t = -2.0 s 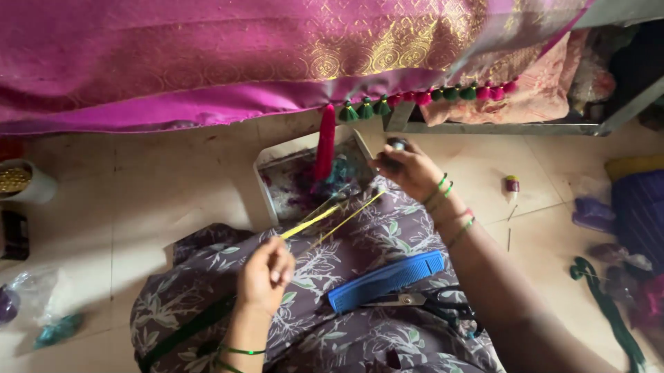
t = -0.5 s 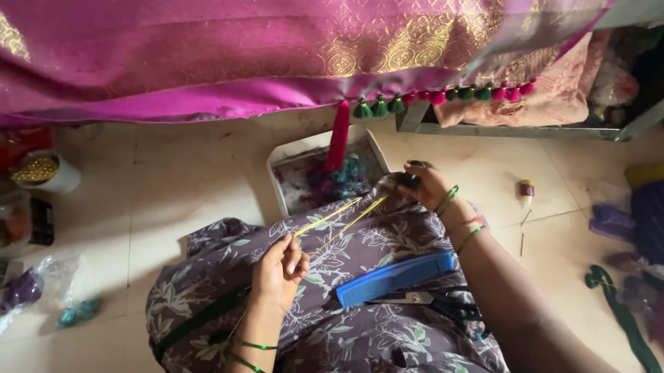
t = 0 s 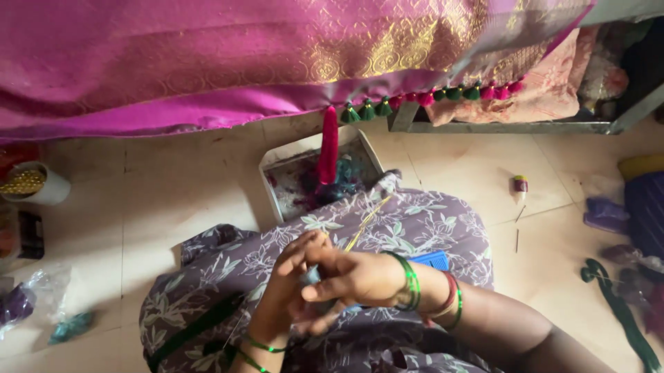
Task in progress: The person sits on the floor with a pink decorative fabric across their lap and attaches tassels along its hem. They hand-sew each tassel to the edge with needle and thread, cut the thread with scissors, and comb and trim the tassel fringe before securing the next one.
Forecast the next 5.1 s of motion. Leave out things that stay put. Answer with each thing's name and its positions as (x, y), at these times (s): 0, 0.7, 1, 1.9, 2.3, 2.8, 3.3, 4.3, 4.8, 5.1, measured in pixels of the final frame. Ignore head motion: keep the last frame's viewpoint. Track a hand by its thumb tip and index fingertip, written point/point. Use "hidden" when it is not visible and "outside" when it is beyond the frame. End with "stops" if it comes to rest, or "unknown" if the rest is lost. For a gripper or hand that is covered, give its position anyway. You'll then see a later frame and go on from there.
black-handled scissors: (419, 299) (419, 299) (419, 299) (419, 299) (419, 299) (419, 299) (419, 299) (419, 299) (424, 297) (461, 301)
dark spool of gold thread: (316, 288) (378, 196) (342, 238) (320, 312) (405, 158) (336, 285) (411, 156) (463, 230) hidden hidden
bunch of gold thread strands: (359, 233) (323, 216) (385, 202) (334, 251) (323, 223) (323, 243) (326, 224) (322, 219) (320, 219) (318, 227)
left hand: (298, 234)/(309, 229) (277, 230)/(288, 234) (317, 241)/(326, 252) (301, 236)/(315, 241) (284, 245)/(293, 258) (306, 231)/(320, 238) (279, 247)/(286, 260) (276, 235)/(286, 243) (278, 234)/(289, 242) (287, 227)/(299, 237)
right hand: (313, 284)/(290, 268) (377, 208)/(372, 191) (336, 205)/(303, 218) (326, 287)/(298, 281) (398, 145)/(397, 146) (349, 289)/(325, 263) (407, 154)/(405, 148) (453, 239)/(460, 220) (471, 330)/(458, 303) (484, 321)/(469, 299)

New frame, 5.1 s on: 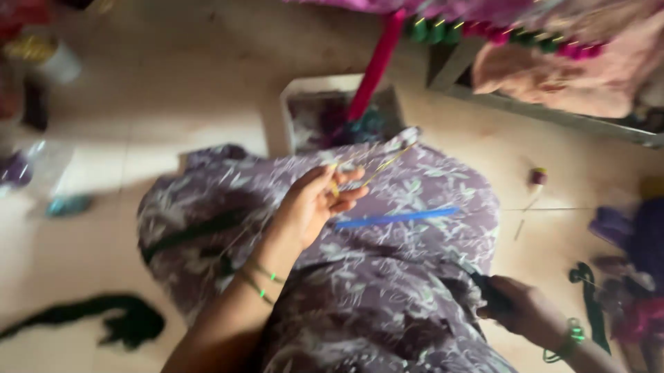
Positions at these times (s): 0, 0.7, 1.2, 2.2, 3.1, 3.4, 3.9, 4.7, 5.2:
black-handled scissors: (479, 285) (424, 234) (462, 219) (456, 168) (430, 244) stops
bunch of gold thread strands: (358, 176) (351, 204) (359, 166) (414, 113) hidden hidden hidden outside outside
magenta silk thread bundle: (376, 67) (376, 67) (376, 67) (376, 67) (376, 67) (376, 67) (376, 67) (372, 99) (393, 93)
pink and gold fabric: (446, 10) (446, 10) (446, 10) (446, 10) (446, 10) (446, 10) (446, 10) outside outside
left hand: (324, 169)/(335, 181) (353, 199)/(363, 201) (337, 170)/(346, 180) (380, 125)/(392, 132) (195, 125)/(211, 120) (181, 122)/(195, 114) (234, 106)/(244, 95) (394, 58)/(392, 47) (407, 81)/(404, 76)
right hand: (489, 309)/(478, 285) (456, 289)/(451, 242) (459, 272)/(479, 246) (439, 191)/(461, 194) (470, 331)/(474, 304) (415, 244)/(423, 227) unknown

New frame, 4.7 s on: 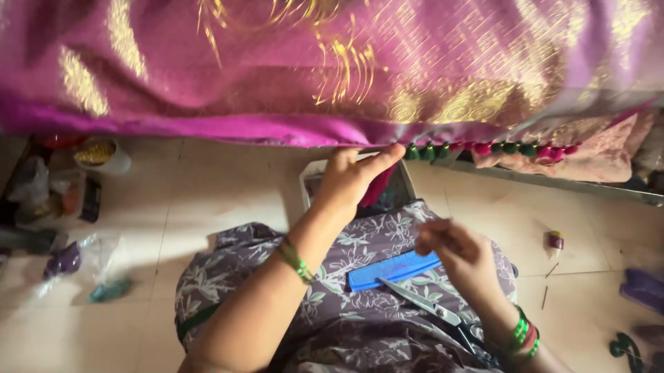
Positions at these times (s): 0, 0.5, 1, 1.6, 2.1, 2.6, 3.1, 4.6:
magenta silk thread bundle: (378, 182) (397, 177) (389, 205) (384, 203) (397, 194) (404, 188) (394, 207) (400, 189)
pink and gold fabric: (342, 73) (359, 85) (368, 102) (368, 102) (368, 102) (368, 102) (370, 106) (361, 86)
left hand: (392, 157)/(390, 148) (404, 172)/(402, 167) (411, 164)/(407, 172) (405, 157)/(401, 165) (404, 172)/(398, 167) (409, 175)/(402, 170) (406, 168)/(410, 169) (411, 166)/(417, 170)
right hand: (436, 241)/(426, 228) (412, 153)/(397, 151) (407, 177)/(402, 174) (403, 173)/(403, 174) (416, 170)/(411, 181) (422, 155)/(412, 161) (410, 179)/(401, 182) (419, 208)/(412, 202)

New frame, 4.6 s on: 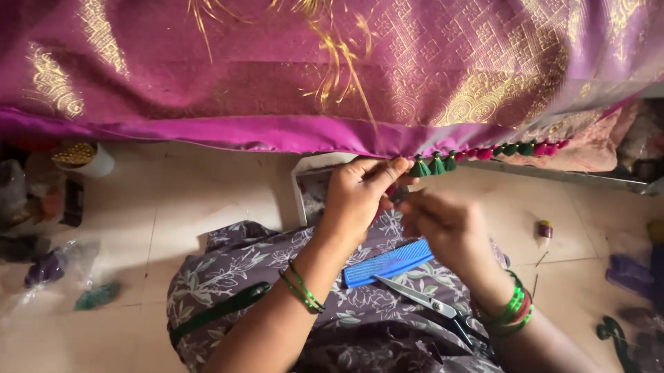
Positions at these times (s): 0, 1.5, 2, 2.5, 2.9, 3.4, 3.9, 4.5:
magenta silk thread bundle: (392, 186) (392, 178) (376, 195) (366, 200) (368, 159) (368, 203) (380, 165) (380, 178)
pink and gold fabric: (348, 78) (337, 85) (337, 85) (341, 72) (328, 80) (330, 81) (340, 78) (361, 71)
left hand: (403, 163)/(410, 166) (391, 160)/(399, 165) (388, 160)/(393, 167) (386, 171)/(389, 176) (367, 160)/(368, 152) (380, 168)/(385, 168) (379, 166)/(380, 161) (387, 163)/(381, 160)
right hand: (413, 207)/(405, 201) (407, 228)/(404, 187) (417, 206)/(412, 200) (393, 163)/(374, 150) (371, 139)/(374, 136) (393, 170)/(394, 155) (418, 196)/(408, 189) (386, 143)/(387, 132)

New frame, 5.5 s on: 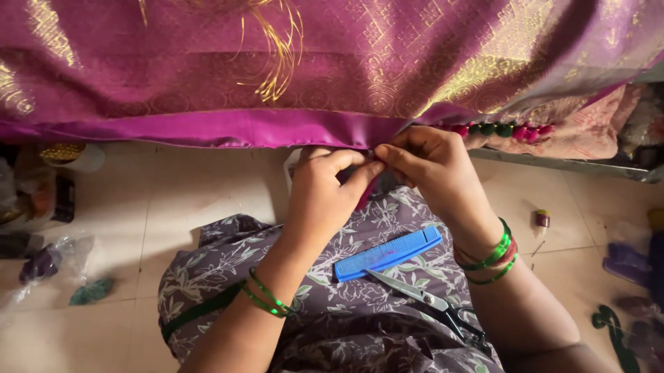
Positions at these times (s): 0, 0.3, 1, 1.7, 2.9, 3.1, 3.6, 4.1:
magenta silk thread bundle: (367, 190) (363, 178) (371, 185) (381, 194) (381, 158) (374, 179) (362, 180) (372, 184)
pink and gold fabric: (316, 70) (319, 69) (331, 70) (345, 73) (336, 74) (335, 75) (328, 67) (336, 68)
left hand: (375, 160)/(363, 157) (360, 154)/(355, 152) (386, 167)/(382, 156) (380, 167)/(374, 166) (381, 171)/(379, 159) (363, 156)/(377, 130) (346, 148)/(344, 147) (381, 149)/(382, 144)
right hand: (383, 149)/(383, 157) (383, 151)/(384, 158) (404, 168)/(401, 159) (396, 171)/(379, 152) (398, 164)/(396, 155) (402, 159)/(403, 152) (403, 162)/(386, 155) (405, 162)/(403, 154)

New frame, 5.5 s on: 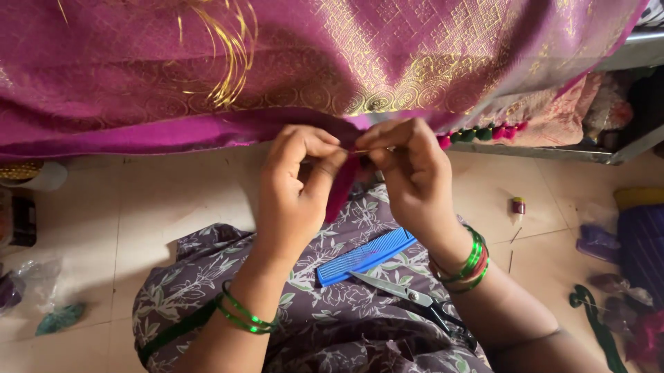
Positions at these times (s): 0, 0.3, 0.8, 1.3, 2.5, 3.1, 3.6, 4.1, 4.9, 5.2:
black-handled scissors: (419, 298) (419, 298) (419, 298) (417, 303) (415, 207) (467, 180) (426, 154) (409, 153) (406, 291) (388, 312)
magenta silk thread bundle: (341, 186) (347, 192) (339, 185) (337, 180) (329, 184) (328, 169) (332, 167) (334, 170) (322, 214) (376, 223)
pink and gold fabric: (296, 70) (297, 71) (262, 81) stops
left hand: (345, 157)/(337, 157) (318, 148)/(318, 147) (343, 184)/(343, 178) (334, 177)/(332, 176) (316, 161)/(311, 162) (341, 138)/(339, 143) (335, 149)/(345, 150) (336, 151)/(344, 152) (322, 205)/(332, 207) (376, 207)/(392, 208)
right hand: (373, 152)/(374, 147) (375, 152)/(380, 151) (358, 204)/(352, 200) (439, 332)/(433, 309) (448, 259)/(447, 254) (484, 231)/(501, 211) (461, 202)/(472, 169) (444, 206)/(439, 151) (451, 308)/(433, 289) (368, 270)/(357, 249)

